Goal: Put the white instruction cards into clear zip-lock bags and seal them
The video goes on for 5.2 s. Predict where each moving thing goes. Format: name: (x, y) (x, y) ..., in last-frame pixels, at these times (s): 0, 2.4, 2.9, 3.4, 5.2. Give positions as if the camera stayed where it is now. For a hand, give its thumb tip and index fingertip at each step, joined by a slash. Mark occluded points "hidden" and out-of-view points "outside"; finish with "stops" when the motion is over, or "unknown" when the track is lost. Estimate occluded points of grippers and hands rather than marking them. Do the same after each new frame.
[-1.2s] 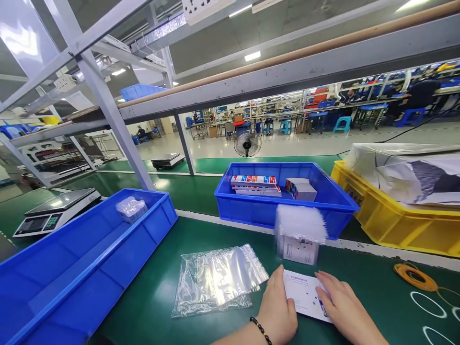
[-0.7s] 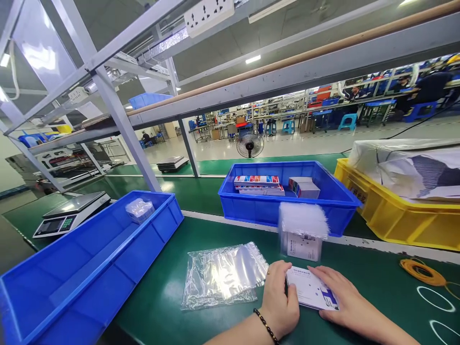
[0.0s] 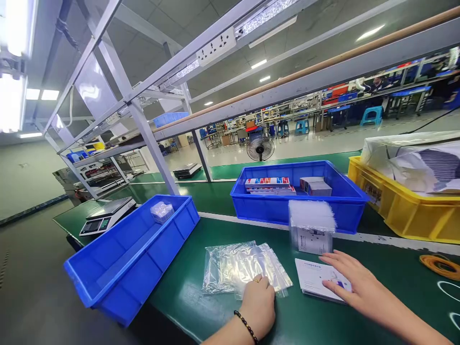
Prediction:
clear zip-lock bag: (264, 271) (302, 326) (305, 322) (302, 334) outside
left hand: (268, 299)/(272, 298) (309, 302)/(314, 316) (316, 309)/(318, 330) (315, 307)/(316, 328) (321, 326)/(324, 332)

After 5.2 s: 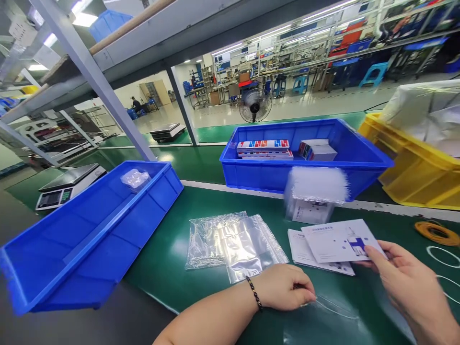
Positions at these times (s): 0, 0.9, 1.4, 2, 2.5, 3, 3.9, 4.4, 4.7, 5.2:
clear zip-lock bag: (320, 318) (337, 326) (334, 326) (336, 322) (339, 323) (336, 329) stops
clear zip-lock bag: hidden hidden hidden (256, 241) (263, 241) (277, 284) (289, 279) (293, 288) (287, 282) (296, 333)
clear zip-lock bag: hidden hidden hidden hidden hidden hidden hidden (305, 314) (316, 309) (273, 272)
left hand: (314, 298)/(316, 303) (322, 284)/(308, 280) (316, 282)/(307, 286) (276, 251)/(274, 251) (274, 255)/(279, 250) (304, 265)/(301, 278) (291, 264)/(290, 278) (290, 269)/(299, 275) (289, 254)/(286, 261) (316, 338)/(311, 335)

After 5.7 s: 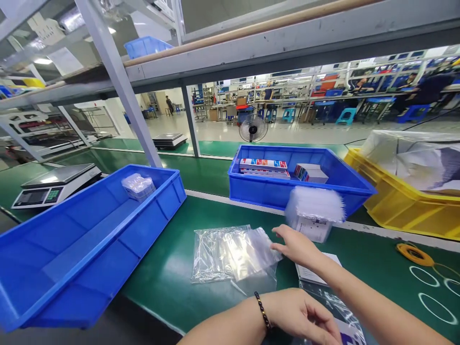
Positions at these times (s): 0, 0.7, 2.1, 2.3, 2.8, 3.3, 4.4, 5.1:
clear zip-lock bag: (305, 335) (321, 312) (320, 339) (318, 343) outside (336, 341) (337, 338) (329, 338)
white instruction card: hidden (320, 267) (331, 300) (338, 296) (333, 310) outside (338, 344) outside
clear zip-lock bag: (255, 261) (260, 270) stops
left hand: outside (326, 318)/(322, 316) (325, 316)/(326, 315) (323, 318)/(323, 317) (327, 314)/(327, 313) (331, 300)/(318, 294) (323, 283)/(308, 289) (327, 293)/(313, 296)
right hand: (275, 241)/(273, 239) (341, 268)/(340, 265) (354, 272)/(338, 271) (358, 270)/(344, 270) (344, 276)/(336, 281) (337, 301)/(328, 300) (338, 293)/(350, 305) (331, 295)/(340, 307)

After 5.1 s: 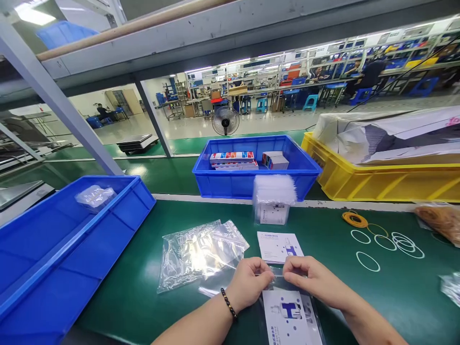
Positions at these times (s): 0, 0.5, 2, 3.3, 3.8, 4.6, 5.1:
white instruction card: (286, 318) (289, 318) (293, 310) stops
clear zip-lock bag: (222, 265) (222, 265) (224, 276) (256, 291) (264, 287) (287, 295) (287, 294)
left hand: (279, 273)/(269, 278) (277, 276)/(271, 280) (228, 264)/(226, 268) (274, 265)/(269, 279) (260, 256)/(260, 269) (279, 289)/(275, 290) (280, 295)/(280, 295)
right hand: (282, 274)/(290, 282) (278, 273)/(286, 284) (287, 258)/(291, 270) (276, 266)/(284, 282) (273, 270)/(267, 269) (291, 248)/(289, 246) (294, 244)/(296, 236)

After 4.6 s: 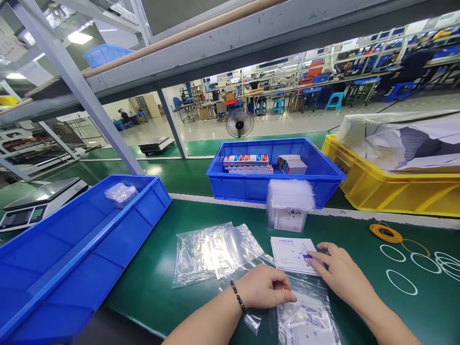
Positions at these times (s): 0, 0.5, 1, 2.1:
clear zip-lock bag: (302, 305) (302, 304) (301, 303) (304, 315)
white instruction card: (294, 254) (296, 254) (312, 246) (300, 321)
left hand: (294, 299)/(289, 299) (294, 305)/(294, 305) (291, 297)/(294, 300) (296, 289)/(296, 290)
right hand: (308, 257)/(306, 255) (311, 254)/(314, 245) (328, 246)/(328, 247) (305, 284)/(303, 291)

